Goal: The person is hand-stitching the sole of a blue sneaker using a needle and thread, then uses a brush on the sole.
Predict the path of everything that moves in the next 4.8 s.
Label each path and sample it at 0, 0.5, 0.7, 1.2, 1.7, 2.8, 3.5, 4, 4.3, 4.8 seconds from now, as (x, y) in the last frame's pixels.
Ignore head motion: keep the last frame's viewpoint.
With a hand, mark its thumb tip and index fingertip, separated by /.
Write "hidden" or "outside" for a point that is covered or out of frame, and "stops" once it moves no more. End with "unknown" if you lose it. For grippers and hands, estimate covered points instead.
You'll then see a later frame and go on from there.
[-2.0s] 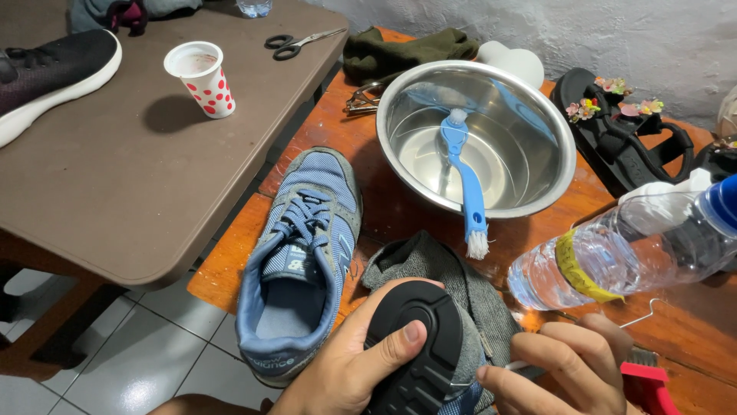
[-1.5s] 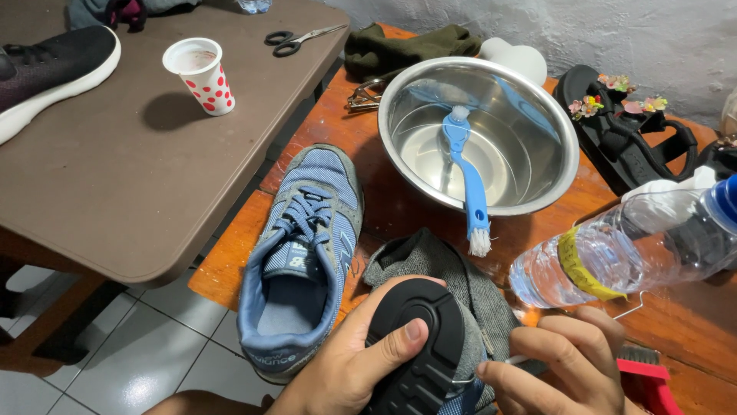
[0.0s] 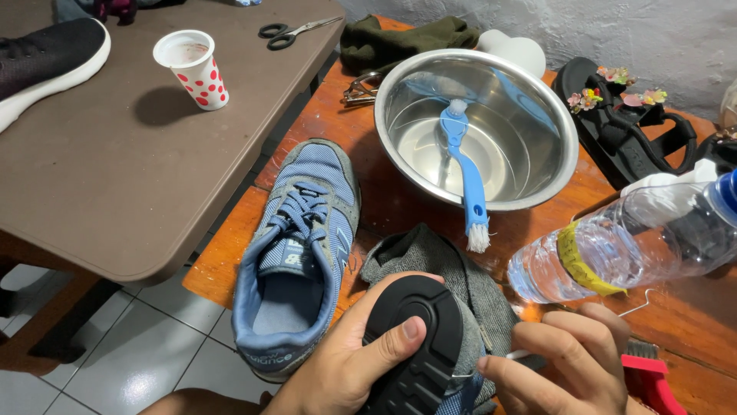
blue sneaker with black sole: (426, 360) (425, 361) (422, 363) (402, 387) outside outside outside outside outside (447, 347)
thin metal hooked needle tool: (523, 354) (524, 362) (539, 360) (570, 396) (625, 391) (643, 382) (643, 375) (626, 409) (608, 408) (562, 381)
left hand: (419, 318)/(441, 286) (419, 317)/(441, 287) (418, 317)/(441, 288) (406, 306)/(426, 291) (429, 323)/(432, 293) (479, 366)/(421, 296) outside/(382, 347) outside/(445, 313) (505, 396)/(470, 300) (475, 368)/(439, 279)
right hand: (504, 364)/(482, 366) (501, 370)/(479, 365) (505, 383)/(492, 362) outside outside/(536, 409) (578, 399)/(545, 400) (562, 408)/(557, 390) outside/(548, 409) outside/(544, 400) (523, 383)/(512, 376)

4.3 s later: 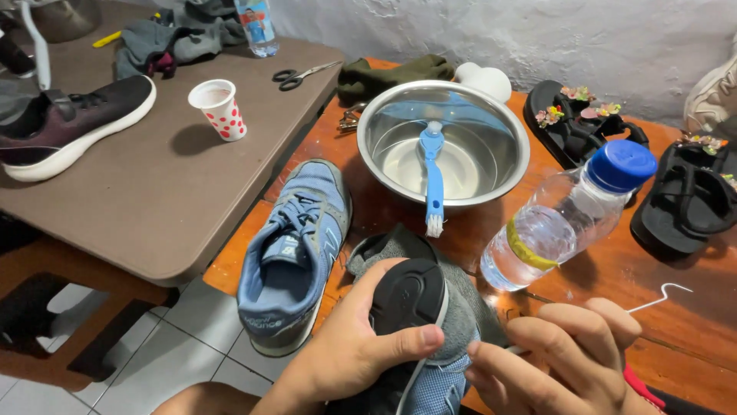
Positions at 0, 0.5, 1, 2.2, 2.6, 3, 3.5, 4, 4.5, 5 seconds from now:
blue sneaker with black sole: (410, 363) (409, 313) stops
thin metal hooked needle tool: (526, 346) (502, 336) (503, 336) (506, 327) (505, 323) stops
left hand: (438, 333)/(428, 274) (422, 319)/(411, 265) (431, 333)/(412, 269) (433, 336)/(412, 271) (432, 336)/(414, 274) (433, 342)/(412, 276) stops
right hand: (472, 369)/(478, 343) (470, 339)/(464, 337) (467, 336)/(463, 336) (465, 333)/(468, 331) (463, 328)/(467, 326) (466, 327)/(464, 322) stops

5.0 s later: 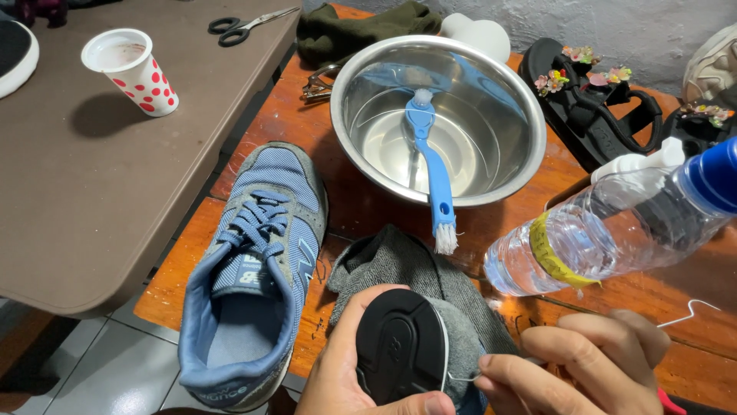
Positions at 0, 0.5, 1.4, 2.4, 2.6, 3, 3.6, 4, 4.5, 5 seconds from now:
thin metal hooked needle tool: (537, 361) (544, 355) (535, 365) (529, 376) (531, 373) (530, 372) (512, 383) (526, 370) (534, 363) (532, 372)
right hand: (484, 369)/(482, 356) (482, 352)/(490, 351) (485, 369)/(482, 365) (474, 383)/(479, 381) (476, 380)/(481, 378) (481, 378)/(480, 374) (477, 392)/(474, 384) (477, 376)/(477, 374) (479, 371)/(483, 364) (477, 378)/(481, 374)

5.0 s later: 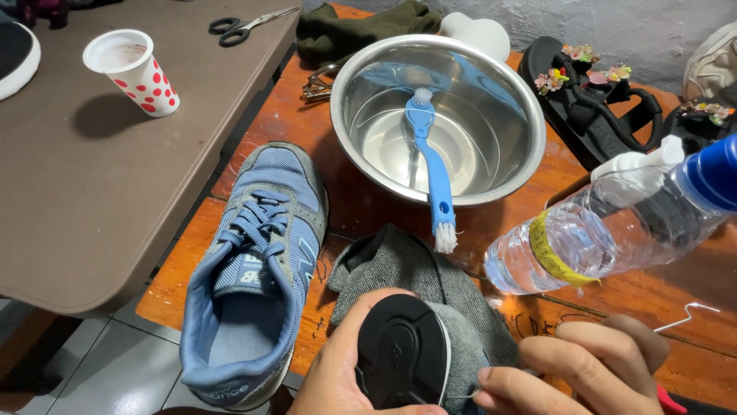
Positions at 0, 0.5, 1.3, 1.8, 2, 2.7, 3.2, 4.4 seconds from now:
blue sneaker with black sole: (418, 357) (419, 365) (418, 376) stops
thin metal hooked needle tool: (534, 372) (546, 356) (552, 353) stops
left hand: (445, 403)/(421, 301) outside/(429, 308) outside/(444, 322) outside/(440, 322) outside/(442, 320) outside/(440, 318) stops
right hand: (479, 378)/(484, 374) (489, 359)/(490, 353) (491, 368)/(499, 356) (491, 367)/(494, 357) (495, 364)/(499, 356) (489, 366)/(492, 355) stops

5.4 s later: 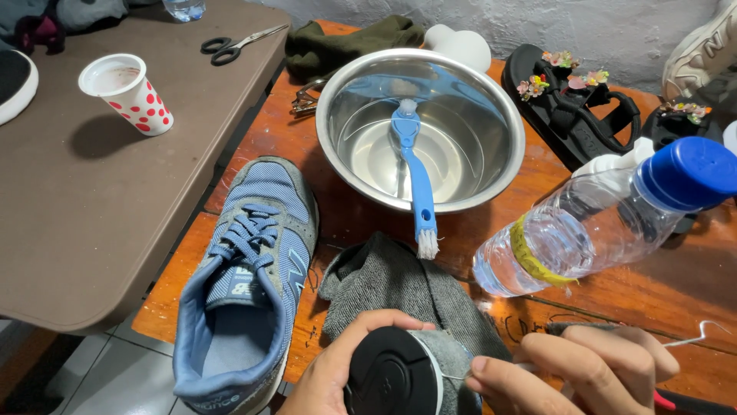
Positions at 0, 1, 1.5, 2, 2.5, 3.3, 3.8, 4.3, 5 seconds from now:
blue sneaker with black sole: (407, 376) (406, 377) (408, 377) (407, 378) (409, 376) (409, 377) (406, 372) (402, 363) (403, 358)
thin metal hooked needle tool: (530, 368) (532, 366) (540, 360) (533, 362) (536, 371) (553, 355) (538, 366) (513, 373) (526, 365)
left hand: outside/(431, 325) outside/(431, 325) outside/(431, 323) outside/(431, 326) outside/(433, 324) outside/(431, 324) outside/(423, 318) (430, 407)/(411, 307) (429, 400)/(409, 305)
right hand: (478, 367)/(478, 358) (478, 371)/(477, 364) (479, 355)/(485, 354) (472, 365)/(476, 355) (476, 372)/(479, 372) (482, 351)/(493, 344) (479, 371)/(479, 363) (464, 382)/(461, 381) (473, 366)/(474, 366)

